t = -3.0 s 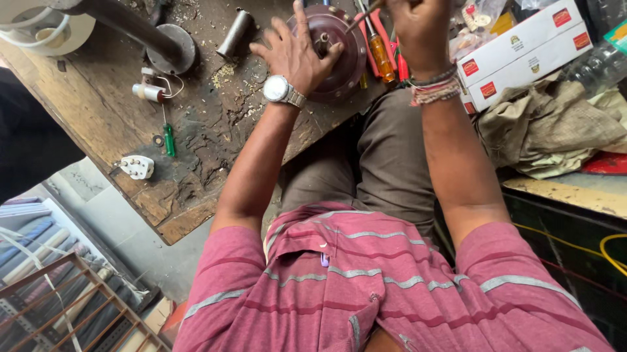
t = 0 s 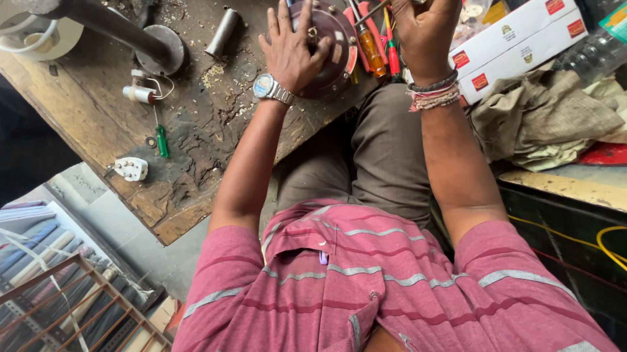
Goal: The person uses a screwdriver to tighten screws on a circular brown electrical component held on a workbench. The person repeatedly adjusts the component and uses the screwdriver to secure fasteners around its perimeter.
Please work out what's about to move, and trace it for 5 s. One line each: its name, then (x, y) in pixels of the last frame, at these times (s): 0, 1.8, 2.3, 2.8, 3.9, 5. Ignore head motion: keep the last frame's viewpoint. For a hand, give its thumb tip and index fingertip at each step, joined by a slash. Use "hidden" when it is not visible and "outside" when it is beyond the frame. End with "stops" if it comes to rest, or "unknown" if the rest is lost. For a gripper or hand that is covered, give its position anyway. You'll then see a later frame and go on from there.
round maroon fan motor housing: (318, 49) (319, 27) (307, 41) (309, 49) (296, 54) (319, 54)
black-handled screwdriver: (380, 7) outside (415, 0) (365, 11) (375, 17) (375, 17)
wooden-handled hammer: hidden (418, 21) (418, 21) (418, 21) (418, 21) outside
left hand: (329, 39)/outside (321, 21)/outside (314, 23)/outside (320, 38)/(318, 23) (317, 39)/(304, 29) (321, 33)/(296, 10)
right hand: outside outside outside (371, 50)/(367, 35) (335, 62)/(332, 51) (417, 33)/outside

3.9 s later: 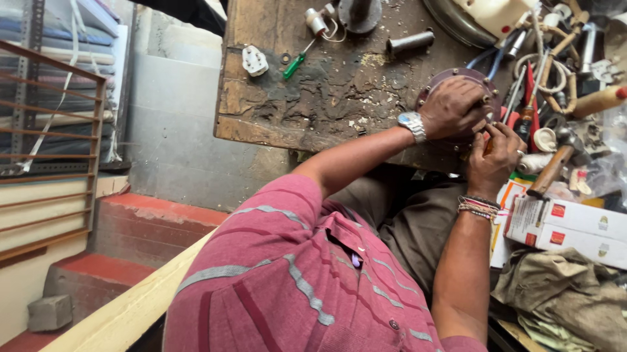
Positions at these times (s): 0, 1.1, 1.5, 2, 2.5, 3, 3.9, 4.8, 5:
round maroon fan motor housing: (458, 106) (466, 119) (465, 97) (457, 107) (474, 110) (461, 98) (465, 132) (467, 121) (471, 120)
wooden-handled hammer: (555, 164) (585, 161) (575, 170) (521, 161) (534, 148) (574, 161) (582, 170) stops
left hand: (485, 109)/(482, 95) (485, 108)/(481, 78) (475, 91)/(491, 97) (473, 97)/(501, 105) (476, 101)/(508, 110) (458, 88)/(478, 96) (530, 102)/(493, 119) (535, 90)/(492, 111) (528, 93)/(491, 114)
right hand: (477, 136)/(485, 127) (545, 171)/(577, 151) (534, 188)/(570, 179) (493, 188)/(538, 168) (504, 183)/(543, 157) (544, 189)/(575, 174) (499, 147)/(508, 135) (470, 214)/(471, 209) (464, 213)/(467, 210)

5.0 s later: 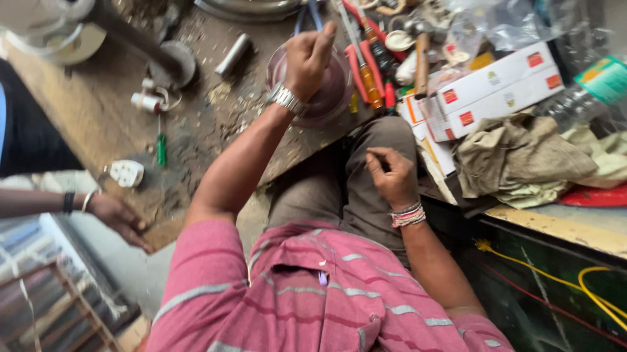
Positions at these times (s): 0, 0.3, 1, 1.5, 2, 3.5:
wooden-handled hammer: (422, 54) (422, 54) (428, 39) (345, 76) (370, 65) (423, 41)
left hand: (330, 29)/(324, 62) (333, 34)/(329, 64) (334, 106)/(299, 52) (333, 109)/(302, 51) (333, 104)/(296, 48) (340, 65)/(332, 50)
right hand: (370, 155)/(371, 150) (406, 107)/(408, 106) (421, 64)/(441, 35) (353, 99)/(363, 62) (361, 104)/(373, 75) (405, 81)/(409, 59)

